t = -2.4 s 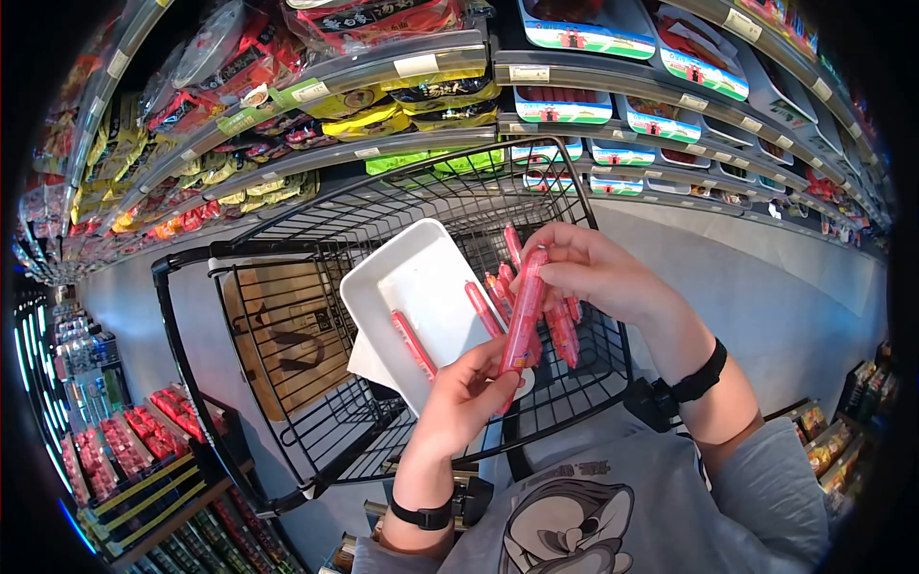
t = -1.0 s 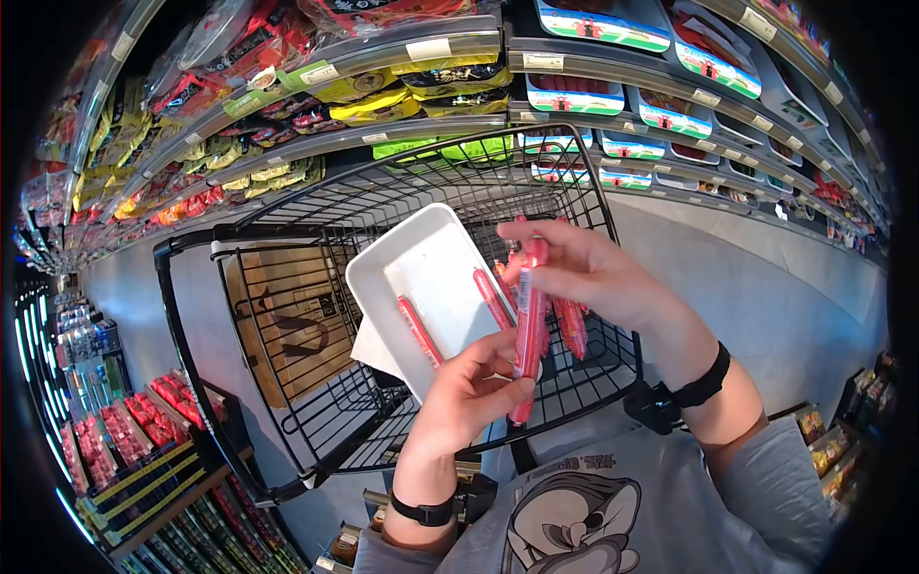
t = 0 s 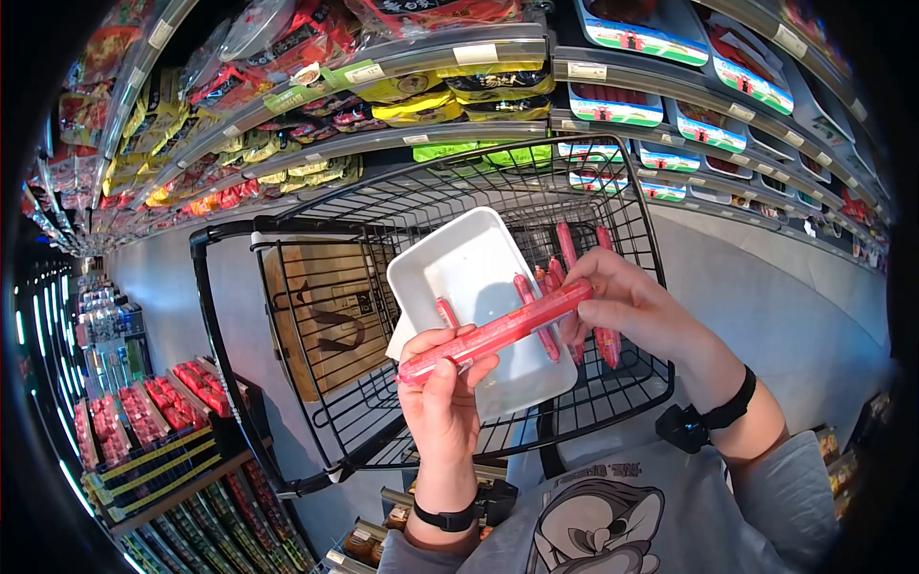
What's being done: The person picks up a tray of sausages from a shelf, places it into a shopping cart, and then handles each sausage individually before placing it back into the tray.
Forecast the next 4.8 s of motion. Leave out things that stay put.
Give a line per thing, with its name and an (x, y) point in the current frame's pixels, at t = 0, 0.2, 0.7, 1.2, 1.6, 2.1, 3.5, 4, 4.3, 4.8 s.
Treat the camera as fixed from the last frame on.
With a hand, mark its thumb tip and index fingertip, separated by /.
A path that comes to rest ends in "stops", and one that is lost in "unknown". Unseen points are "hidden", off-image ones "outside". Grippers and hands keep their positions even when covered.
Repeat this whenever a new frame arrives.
red wrapped sausage: (497, 331) (498, 329) (519, 344) (519, 328) (526, 320) (474, 323) stops
red wrapped sausage: hidden hidden hidden hidden (567, 285) (594, 293) (577, 322) (591, 317) (590, 309) (569, 305)
left hand: (443, 358)/(442, 331) (438, 359)/(442, 333) (526, 370)/(522, 350) (529, 332)/(517, 328) (526, 326)/(512, 317) (570, 341)/(565, 310) (489, 360)/(512, 333) (498, 350)/(522, 340) (505, 345)/(524, 333) (484, 329)/(517, 359)
right hand: (583, 307)/(570, 293) (585, 302)/(569, 288) (522, 295)/(516, 284) (556, 272)/(553, 262) (564, 288)/(559, 270) (577, 257)/(587, 241) (631, 268)/(612, 257) (632, 256)/(628, 277) (628, 248)/(627, 287) (607, 267)/(603, 280)

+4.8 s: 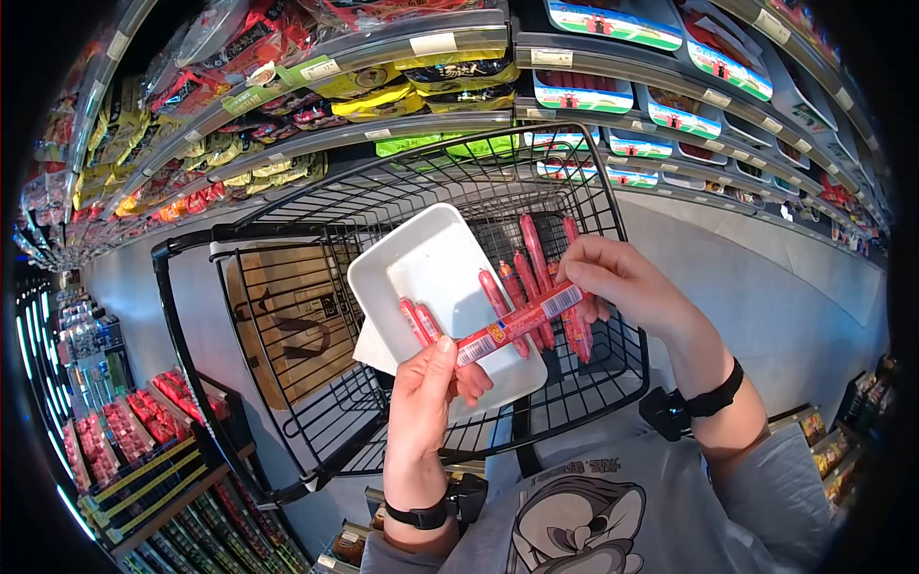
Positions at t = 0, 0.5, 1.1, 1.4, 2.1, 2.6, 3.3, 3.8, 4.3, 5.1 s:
red wrapped sausage: (518, 321) (503, 327) (506, 330) (504, 328) (479, 326) (498, 318) (455, 331) stops
red wrapped sausage: hidden hidden hidden hidden hidden hidden (553, 275) (553, 305) (555, 327) (534, 343)
left hand: (439, 338)/(477, 367) (414, 330)/(470, 375) (405, 328)/(456, 380) (429, 337)/(465, 362) (485, 332)/(486, 325) (495, 323)/(485, 317) (533, 329)/(531, 315) (500, 357)/(509, 331) (486, 357)/(513, 347) (511, 366)/(517, 342)
right hand: (570, 266)/(567, 280) (567, 262)/(562, 286) (562, 267)/(555, 291) (555, 268)/(550, 292) (448, 327)/(469, 311) (550, 273)/(556, 265) (543, 263)/(547, 228) (568, 264)/(552, 240) (562, 260)/(568, 270) (510, 294)/(535, 299)

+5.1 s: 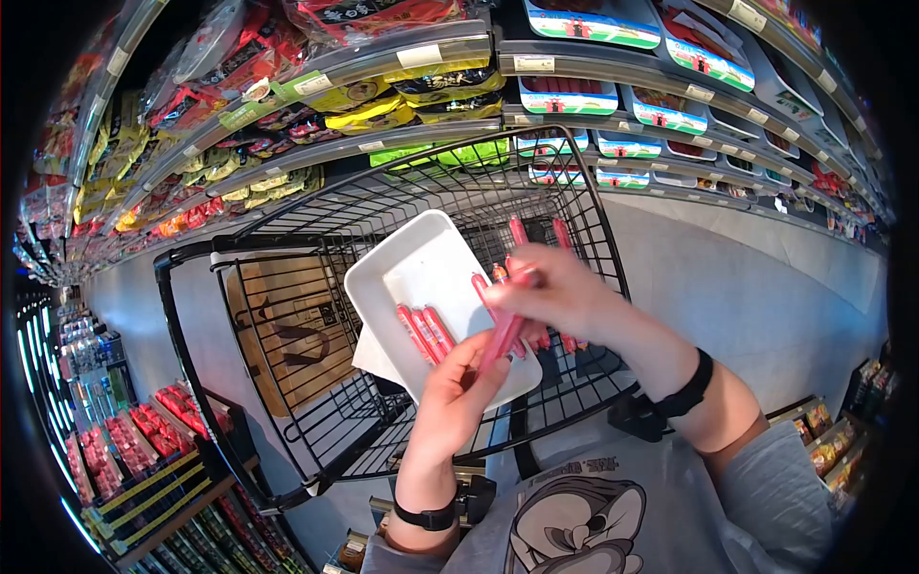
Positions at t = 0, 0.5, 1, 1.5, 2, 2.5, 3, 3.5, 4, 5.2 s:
red wrapped sausage: (508, 324) (478, 322) (490, 321) (441, 316) stops
red wrapped sausage: (518, 234) (518, 234) (534, 233) (520, 242) (539, 310) (543, 354) (449, 351) (454, 344) (442, 342) (450, 305)
red wrapped sausage: (520, 275) (520, 275) (520, 275) (520, 275) (520, 275) (520, 275) (520, 275) (520, 275) (520, 275) (528, 302)
left hand: (500, 359)/(505, 337) (481, 333)/(483, 327) (490, 326)/(483, 310) (502, 318)/(498, 298) (503, 355)/(508, 328) (516, 389)/(526, 355) (477, 359)/(459, 328) (449, 361)/(434, 330) (432, 348)/(426, 323) (503, 322)/(503, 313)
right hand: (494, 289)/(519, 294) (457, 319)/(460, 335) (515, 243)/(521, 226) (520, 238)/(526, 208) (531, 274)/(543, 239) (540, 296)/(543, 267) (523, 352)/(510, 326) (529, 346)/(514, 319) (510, 351)/(497, 325) (518, 260)/(516, 247)

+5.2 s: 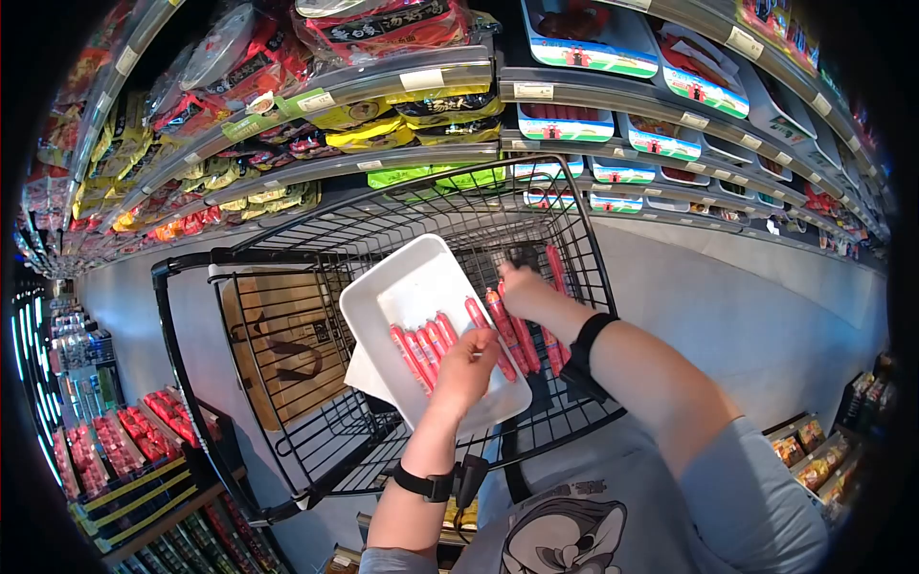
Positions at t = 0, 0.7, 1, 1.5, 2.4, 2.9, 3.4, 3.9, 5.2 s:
red wrapped sausage: (520, 327) (518, 326) (513, 348) (431, 354) (426, 338) (464, 333) (458, 320) stops
red wrapped sausage: (507, 330) (507, 330) (507, 330) (507, 330) (507, 330) (507, 330) (502, 329) (511, 310) (429, 345)
left hand: (495, 347)/(495, 337) (511, 347)/(505, 325) (515, 371)/(514, 349) (457, 364)/(434, 337) (439, 345)/(441, 340) (469, 355)/(464, 352) (480, 350)/(481, 344) (494, 345)/(492, 327) (428, 356)/(401, 328)
right hand: (511, 285)/(509, 273) (499, 277)/(502, 254) (491, 294)/(489, 270) (504, 365)/(490, 331) (468, 369)/(459, 350) (462, 369)/(463, 376) (490, 295)/(501, 292) (503, 289)/(515, 278) (514, 335)/(503, 332)

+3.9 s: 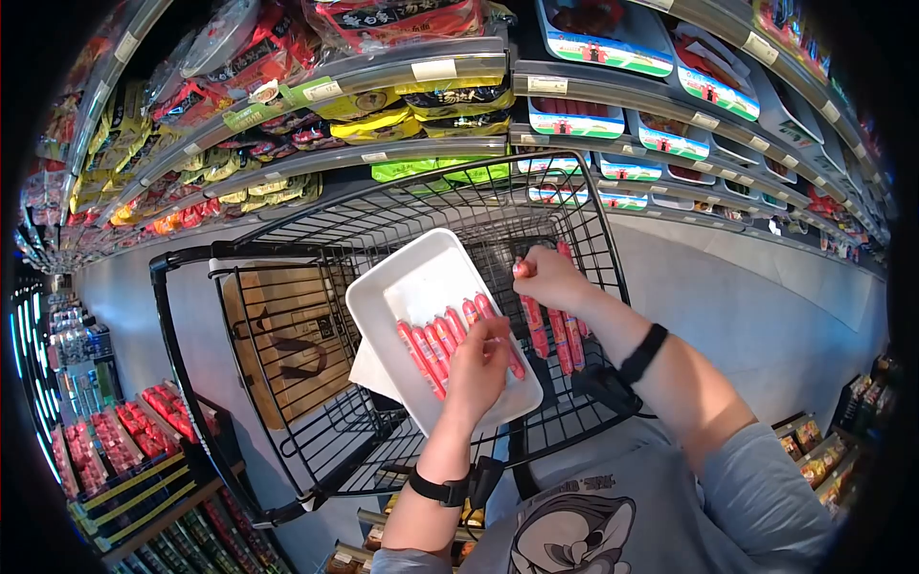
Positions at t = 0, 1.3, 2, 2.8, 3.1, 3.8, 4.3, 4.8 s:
red wrapped sausage: (531, 309) (460, 347) (471, 351) (468, 367) (475, 354) (491, 346) hidden hidden
red wrapped sausage: (560, 340) (560, 340) (560, 340) (560, 340) (560, 340) (570, 342) (555, 322) (435, 335)
left hand: (509, 343)/(507, 324) (448, 357)/(419, 327) (433, 358)/(416, 337) (472, 358)/(460, 336) (474, 353)/(462, 332) (479, 341)/(474, 324) (524, 342)/(518, 321) (473, 335)/(458, 315)
right hand: (516, 285)/(528, 275) (538, 335)/(525, 332) (542, 316)/(557, 359) (473, 380)/(480, 369) (477, 370)/(481, 363) (541, 300)/(547, 284) (531, 288)/(530, 269) (521, 333)/(511, 301)

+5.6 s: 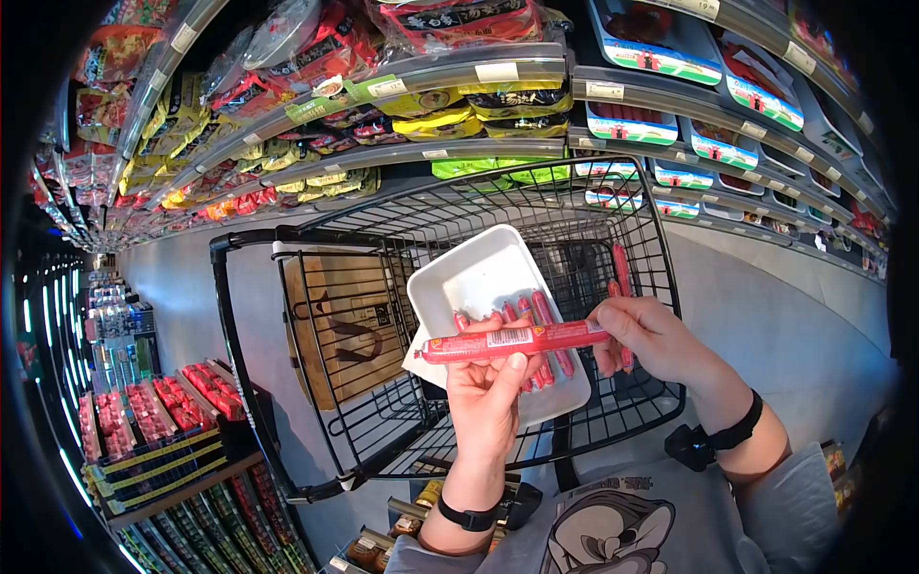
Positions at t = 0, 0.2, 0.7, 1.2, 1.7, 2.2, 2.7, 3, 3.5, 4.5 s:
red wrapped sausage: (513, 340) (511, 342) (509, 339) (500, 336) (525, 346) (546, 351) hidden hidden hidden hidden
red wrapped sausage: (639, 322) (639, 322) (639, 322) (639, 322) (639, 322) (639, 322) (656, 346) (701, 309) (590, 339) (585, 359)
left hand: (520, 354)/(494, 320) (517, 357)/(493, 321) (502, 354)/(492, 321) (487, 341)/(489, 316) (528, 352)/(523, 338) (552, 336)/(553, 322) (581, 349)/(582, 333) (591, 349)/(586, 329) (534, 337)/(521, 318) (536, 359)/(534, 330)
right hand: (602, 310)/(603, 349) (601, 311)/(590, 339) (598, 306)/(591, 334) (571, 333)/(553, 319) (529, 369)/(528, 363) (602, 299)/(606, 284) (598, 305)/(597, 291) (582, 304)/(580, 282) (584, 351)/(576, 318) (608, 323)/(616, 372)

